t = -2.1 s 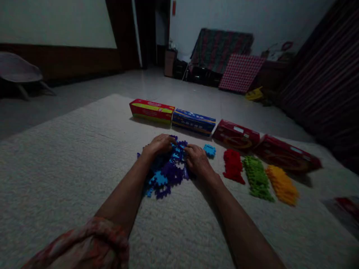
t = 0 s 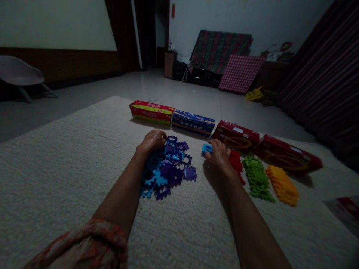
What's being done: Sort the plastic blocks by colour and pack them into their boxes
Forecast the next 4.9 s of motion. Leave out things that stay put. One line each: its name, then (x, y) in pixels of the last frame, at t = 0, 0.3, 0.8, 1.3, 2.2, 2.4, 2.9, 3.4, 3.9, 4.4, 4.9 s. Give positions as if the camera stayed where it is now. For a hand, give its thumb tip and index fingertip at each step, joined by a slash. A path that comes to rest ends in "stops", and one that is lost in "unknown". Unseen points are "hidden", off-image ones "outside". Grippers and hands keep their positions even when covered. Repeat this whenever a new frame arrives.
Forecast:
light blue hollow square block: hidden hidden hidden hidden (194, 144) (207, 145) (207, 148) stops
left hand: (163, 140)/(167, 139) (165, 145)/(168, 143) (163, 154)/(168, 148) (166, 137)/(171, 137) (178, 140)/(180, 138) (176, 139)/(179, 138) (170, 134)/(172, 133) (164, 132)/(166, 130) (165, 135)/(168, 134) (164, 136)/(169, 134) (145, 168)/(155, 155)
right hand: (209, 151)/(207, 142) (190, 154)/(186, 150) (185, 158)/(182, 155) (186, 156)/(182, 151) (196, 151)/(194, 140) (210, 150)/(208, 140) (211, 156)/(206, 142) (209, 154)/(205, 145) (208, 153)/(206, 142) (191, 163)/(184, 155) (160, 189)/(150, 172)

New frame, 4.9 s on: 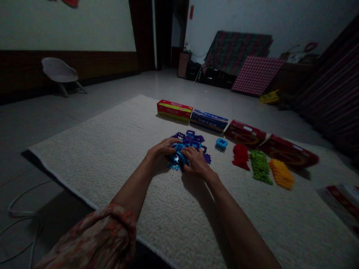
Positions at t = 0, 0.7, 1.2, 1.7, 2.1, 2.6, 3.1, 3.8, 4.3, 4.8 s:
light blue solid square block: hidden hidden hidden (205, 161) (198, 156) (214, 159) (214, 159) (216, 158) (214, 158) (212, 157)
light blue toothed block: hidden hidden hidden (195, 160) (191, 150) (207, 153) (208, 152) (208, 149) stops
left hand: (173, 151)/(180, 142) (176, 149)/(183, 142) (176, 142)/(183, 136) (191, 157)/(199, 155) (185, 149)/(192, 146) (204, 151)/(210, 148) (205, 147)/(209, 145) (207, 152)/(211, 147) (210, 141)/(213, 140) (208, 137)/(214, 135)
right hand: (186, 164)/(179, 153) (182, 158)/(178, 147) (195, 152)/(195, 142) (205, 165)/(204, 154) (196, 159)/(195, 151) (215, 162)/(213, 150) (217, 163)/(215, 152) (218, 161)/(218, 150) (216, 161)/(216, 151) (214, 160)/(214, 149)

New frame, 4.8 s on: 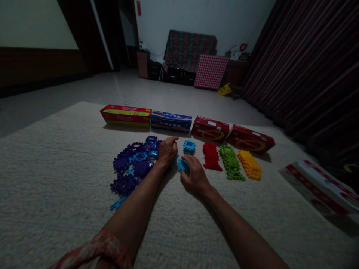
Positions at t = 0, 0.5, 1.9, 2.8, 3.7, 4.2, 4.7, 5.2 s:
light blue solid square block: (182, 165) (183, 166) hidden (189, 152) hidden hidden hidden hidden
light blue toothed block: (171, 158) (171, 157) (171, 157) (171, 157) (172, 159) (188, 152) stops
left hand: (173, 143)/(179, 139) (168, 140)/(171, 134) (163, 138)/(162, 133) (162, 138)/(162, 132) (161, 137)/(161, 132) (161, 137)/(161, 132) stops
right hand: (184, 170)/(181, 157) (188, 152)/(186, 138) unknown

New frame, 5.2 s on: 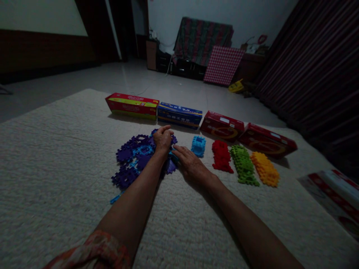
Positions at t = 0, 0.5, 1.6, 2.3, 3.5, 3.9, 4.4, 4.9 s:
light blue toothed block: (174, 155) (179, 159) (195, 150) (198, 151) (198, 151) (198, 151) (198, 151) hidden
light blue hollow square block: hidden hidden hidden hidden (157, 140) (158, 140) (159, 130) (178, 151)
left hand: (169, 132)/(170, 127) (172, 134)/(173, 129) (172, 134)/(174, 128) (160, 137)/(163, 133) (158, 142)/(155, 140) (158, 142)/(156, 140) (155, 130)/(157, 132) (177, 146)/(177, 150)
right hand: (180, 163)/(170, 153) (185, 166)/(175, 159) (196, 158)/(194, 142) (175, 169)/(168, 157) (174, 168)/(168, 161) (174, 168)/(168, 160) (175, 167)/(168, 159) (181, 160)/(177, 149)

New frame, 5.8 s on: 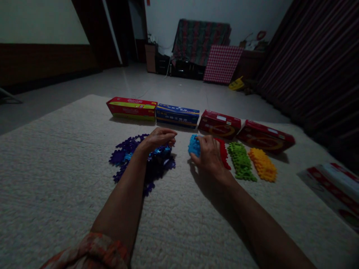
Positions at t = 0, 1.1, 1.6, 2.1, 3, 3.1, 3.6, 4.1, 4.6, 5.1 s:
light blue hollow square block: hidden (166, 152) (164, 151) (168, 145) (190, 170) (190, 168) (193, 157) (188, 167) (184, 170) (192, 158)
left hand: (175, 136)/(178, 136) (163, 145)/(163, 140) (161, 146)/(166, 142) (167, 143)/(171, 140) (173, 166)/(180, 162) (175, 167)/(181, 163) (177, 165)/(181, 162) stops
right hand: (193, 152)/(194, 140) (174, 169)/(169, 163) (173, 170)/(168, 164) (175, 156)/(173, 144) (199, 165)/(196, 160) (200, 162)/(197, 158) (202, 158)/(197, 153) (196, 164)/(192, 162) (184, 171)/(188, 164) (195, 162)/(195, 150)

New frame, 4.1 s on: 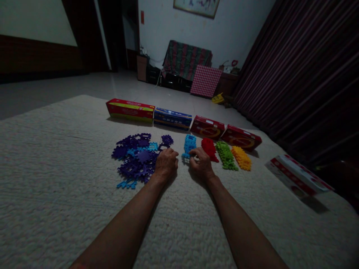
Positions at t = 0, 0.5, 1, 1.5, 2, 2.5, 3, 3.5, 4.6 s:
light blue hollow square block: (187, 157) (184, 160) (190, 150) stops
left hand: (175, 159)/(178, 157) (174, 158)/(178, 156) (174, 158)/(178, 156) (174, 158)/(177, 155) (169, 152)/(176, 149) (143, 146)/(147, 143) (152, 151)/(154, 150) (153, 155)/(155, 153) (157, 149)/(160, 141)
right hand: (192, 157)/(189, 155) (182, 163)/(184, 158) (191, 156)/(191, 146) (192, 157)/(190, 146) (182, 161)/(176, 153) (171, 165)/(166, 160) (171, 166)/(166, 162) (171, 166)/(166, 164) (173, 163)/(168, 159)

